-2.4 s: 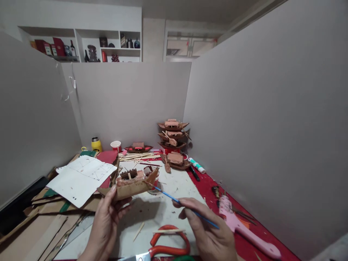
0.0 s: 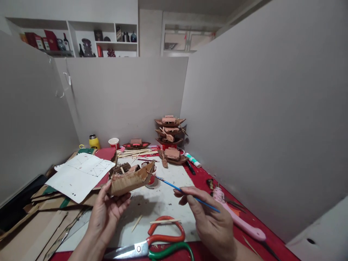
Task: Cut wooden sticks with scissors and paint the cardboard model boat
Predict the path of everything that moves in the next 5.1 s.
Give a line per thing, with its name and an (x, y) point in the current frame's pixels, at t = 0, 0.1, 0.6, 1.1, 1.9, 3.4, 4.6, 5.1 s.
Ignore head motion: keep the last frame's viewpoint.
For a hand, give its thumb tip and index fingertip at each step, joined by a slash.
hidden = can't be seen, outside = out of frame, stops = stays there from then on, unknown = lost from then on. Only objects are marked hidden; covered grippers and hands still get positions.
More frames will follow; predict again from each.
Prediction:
cardboard model boat: (130, 181) (130, 180) (134, 182) (133, 182) (117, 174) (121, 179) (123, 180) (131, 183)
blue paintbrush: (184, 192) (188, 186) (174, 199) (175, 195) (177, 174) (165, 177) (171, 176) (163, 186)
left hand: (113, 182)/(116, 177) (113, 182)/(117, 178) (117, 185)/(119, 180) (119, 186)/(120, 180) (103, 177)/(104, 175) (104, 180)/(106, 180) (110, 184)/(111, 179) (117, 187)/(118, 183)
right hand: (188, 194)/(182, 187) (190, 189)/(185, 182) (179, 207)/(174, 198) (181, 202)/(176, 194) (178, 173)/(174, 172) (164, 177)/(162, 173) (173, 175)/(170, 173) (164, 185)/(161, 183)

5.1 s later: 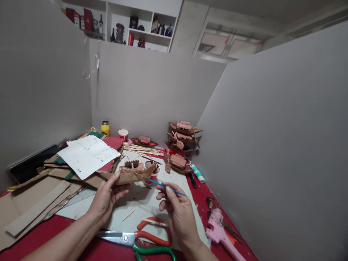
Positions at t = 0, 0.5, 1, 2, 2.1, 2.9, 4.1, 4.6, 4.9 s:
blue paintbrush: (164, 187) (171, 187) (155, 197) (164, 199) (173, 195) (161, 205) (154, 204) (169, 200) (160, 206)
right hand: (166, 187)/(163, 184) (175, 190)/(171, 186) (158, 200)/(153, 195) (167, 202)/(163, 196) (176, 198)/(172, 192) (165, 214)/(161, 203) (158, 216)/(154, 205) (172, 210)/(169, 199) (165, 216)/(161, 205)

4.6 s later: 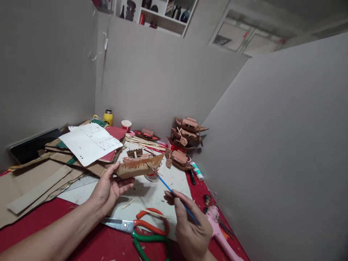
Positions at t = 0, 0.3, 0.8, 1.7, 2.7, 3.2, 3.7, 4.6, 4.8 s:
cardboard model boat: (138, 166) (138, 166) (137, 165) (140, 167) (139, 167) (140, 170) (144, 172) (140, 171) (135, 161)
blue paintbrush: (172, 194) (164, 199) (172, 197) (190, 194) (190, 197) (179, 201) (181, 200) (183, 199) (200, 180)
left hand: (121, 165)/(125, 163) (121, 164)/(124, 163) (121, 164)/(124, 163) (122, 165)/(125, 164) (121, 165)/(125, 165) (122, 166)/(126, 166) (126, 170)/(130, 170) (123, 167)/(127, 167) (116, 161)/(119, 159)
right hand: (174, 203)/(173, 193) (167, 208)/(165, 198) (175, 206)/(174, 196) (191, 199)/(189, 193) (191, 203)/(189, 197) (180, 205)/(177, 201) unknown

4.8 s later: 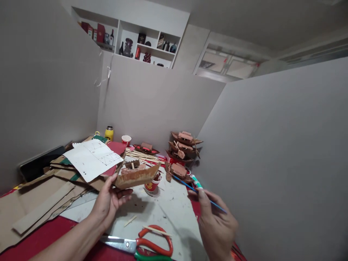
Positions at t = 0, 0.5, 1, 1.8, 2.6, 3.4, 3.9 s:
cardboard model boat: (136, 175) (130, 170) (129, 170) (132, 172) (139, 179) stops
blue paintbrush: (197, 193) (162, 171) (170, 172) (190, 181) (177, 191) (159, 201) (174, 204)
left hand: (119, 176)/(122, 174) (112, 171)/(117, 169) (112, 170)/(117, 168) (116, 173)/(119, 171) (122, 178)/(126, 176) stops
right hand: (198, 192)/(196, 190) (157, 167)/(158, 171) (169, 168)/(167, 172) (194, 181)/(189, 180) (189, 194)/(182, 192) (170, 206)/(163, 201) (179, 216)/(177, 203)

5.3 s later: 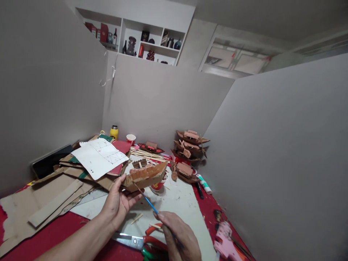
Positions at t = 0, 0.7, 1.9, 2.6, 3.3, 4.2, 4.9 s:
blue paintbrush: (157, 212) (157, 212) (180, 207) (164, 212) (162, 217) (179, 210) (158, 216)
right hand: (168, 230)/(162, 219) (166, 227)/(160, 215) (186, 221)/(180, 210) (174, 228)/(168, 217) (173, 229)/(167, 219) (187, 224)/(181, 213) (170, 231)/(164, 221)

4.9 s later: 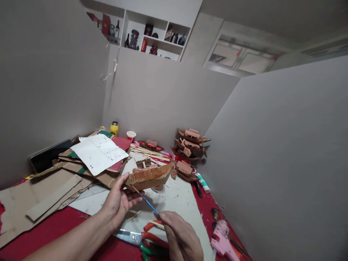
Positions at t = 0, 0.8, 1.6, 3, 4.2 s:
blue paintbrush: (158, 213) (177, 210) (192, 204) (171, 212) (168, 211)
right hand: (169, 228)/(163, 218) (184, 222)/(179, 212) (198, 218)/(195, 208) (180, 223)/(175, 214) (175, 227)/(170, 216)

